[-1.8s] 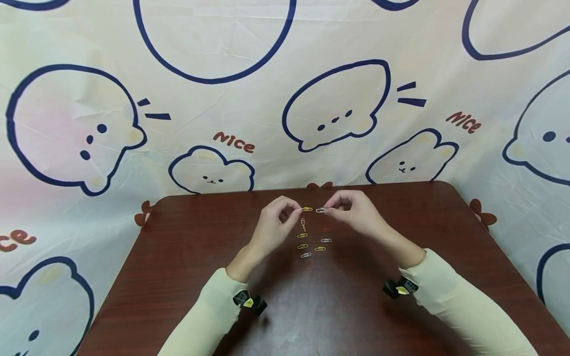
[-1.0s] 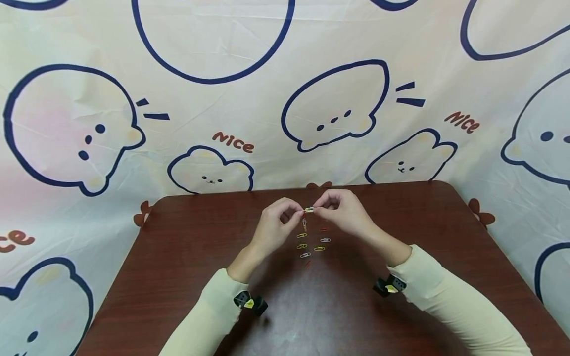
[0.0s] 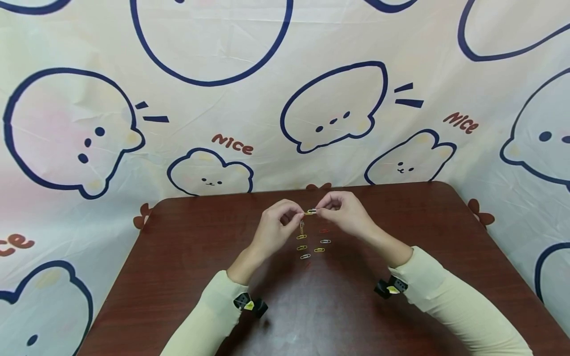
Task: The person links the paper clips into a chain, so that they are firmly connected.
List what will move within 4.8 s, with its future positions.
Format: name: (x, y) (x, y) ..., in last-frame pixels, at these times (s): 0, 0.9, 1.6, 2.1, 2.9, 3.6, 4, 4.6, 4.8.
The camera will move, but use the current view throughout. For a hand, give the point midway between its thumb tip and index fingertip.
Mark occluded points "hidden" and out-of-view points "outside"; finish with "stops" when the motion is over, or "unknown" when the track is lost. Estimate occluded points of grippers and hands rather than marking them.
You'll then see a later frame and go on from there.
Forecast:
paper clip chain: (302, 223) (305, 223) (310, 224) (305, 226) (292, 226) stops
white paper clip: (313, 211) (314, 207) (312, 208) (305, 212) (296, 212) stops
left hand: (298, 215) (295, 217) (299, 213) (296, 213) (284, 214) stops
right hand: (311, 212) (312, 207) (310, 209) (303, 211) (321, 210) (325, 223) (323, 228) (317, 230) (318, 231)

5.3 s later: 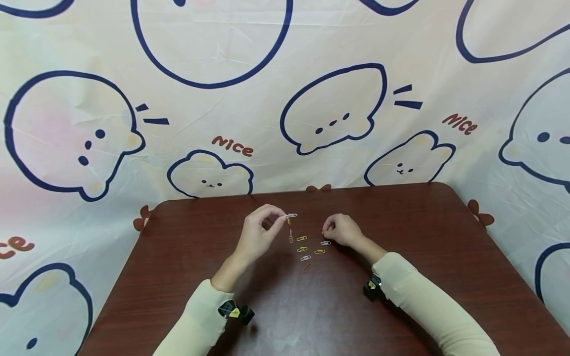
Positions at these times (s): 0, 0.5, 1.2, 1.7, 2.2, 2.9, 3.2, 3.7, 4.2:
paper clip chain: (290, 228) (289, 228) (293, 228) (295, 228) (298, 229) (300, 231) (299, 231) (301, 229) (306, 230)
white paper clip: (292, 215) (293, 215) (294, 214) (297, 215) (298, 217) (301, 220) (300, 219) (299, 216) (307, 217)
red paper clip: (322, 232) (322, 228) (316, 213) (306, 213) (299, 216) (302, 217) (303, 217) (306, 214) (305, 212)
left hand: (280, 217) (280, 217) (282, 217) (285, 218) (287, 220) stops
right hand: (319, 234) (318, 226) (315, 214) (303, 214) (297, 216) (299, 217) (300, 216) (304, 215) (303, 212)

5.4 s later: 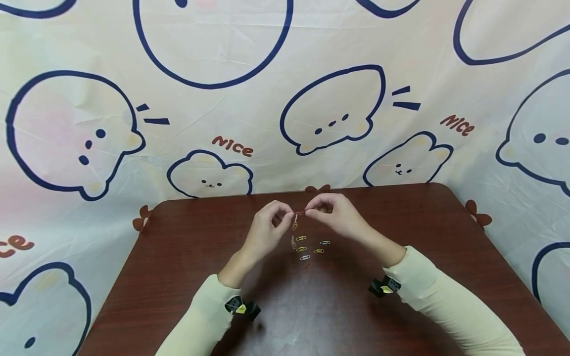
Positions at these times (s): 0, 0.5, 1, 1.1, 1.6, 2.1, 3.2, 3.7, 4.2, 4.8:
white paper clip: (324, 242) (324, 242) (324, 242) (324, 242) (324, 242) (323, 242) (320, 234) (314, 227) (302, 215) (296, 214)
right hand: (301, 213) (319, 219) (328, 234) (328, 236) (324, 242) (320, 243) (317, 236) (312, 227) (299, 215) (293, 214)

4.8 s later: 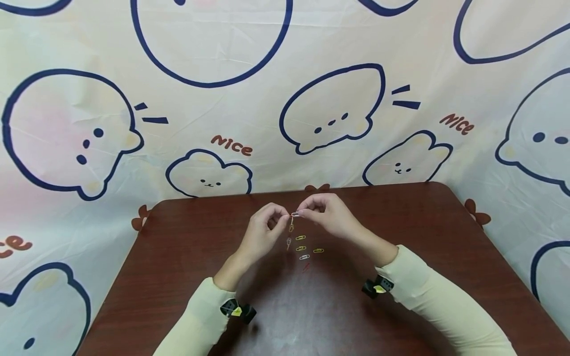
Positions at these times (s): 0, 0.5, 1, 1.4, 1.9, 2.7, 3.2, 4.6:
paper clip chain: (290, 231) (290, 232) (294, 231) (298, 230) (290, 231) (306, 230) (295, 233) (276, 234)
white paper clip: (296, 214) (296, 214) (296, 215) (297, 214) (301, 214) (300, 211) (296, 211) (272, 218)
left hand: (283, 218) (283, 218) (284, 217) (284, 217) (280, 215) (284, 217) (289, 215) (261, 221)
right hand: (293, 214) (293, 214) (294, 213) (294, 213) (297, 213) (297, 210) (293, 211) (317, 237)

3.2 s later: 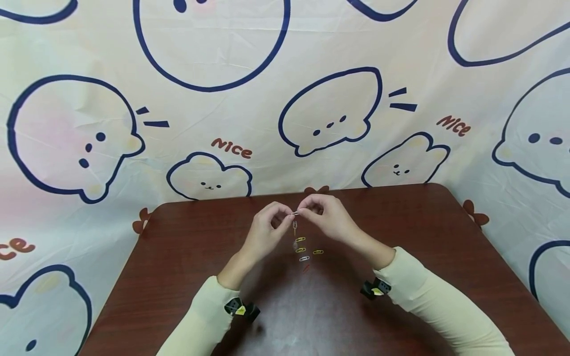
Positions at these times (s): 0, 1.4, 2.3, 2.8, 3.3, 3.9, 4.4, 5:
paper clip chain: (295, 234) (276, 235) (270, 238) (272, 238) (273, 237) (274, 237) (276, 236) (279, 236)
white paper clip: (296, 213) (272, 219) (272, 222) (272, 221) (272, 221) (272, 219) (275, 220) (279, 220)
yellow paper clip: (318, 252) (318, 252) (316, 250) (315, 250) (316, 249) (321, 233) (312, 223) (290, 219)
left hand: (288, 217) (261, 222) (260, 224) (261, 224) (261, 224) (261, 223) (264, 222) (267, 222)
right hand: (292, 212) (317, 239) (314, 248) (312, 250) (313, 250) (318, 234) (309, 223) (289, 220)

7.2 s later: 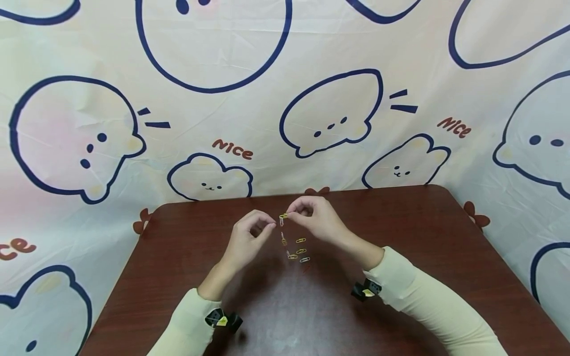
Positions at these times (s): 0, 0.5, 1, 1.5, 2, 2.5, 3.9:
paper clip chain: (284, 240) (283, 240) (280, 239) (272, 241) (269, 245) stops
white paper clip: (281, 222) (282, 223) (276, 224) (269, 227) (265, 230) stops
yellow paper clip: (284, 216) (282, 217) (279, 219) (272, 221) (268, 226) stops
left hand: (269, 224) (272, 220) (268, 221) (261, 224) (257, 228) stops
right hand: (281, 215) (279, 216) (280, 217) (297, 228) (304, 251) (301, 261) (299, 262)

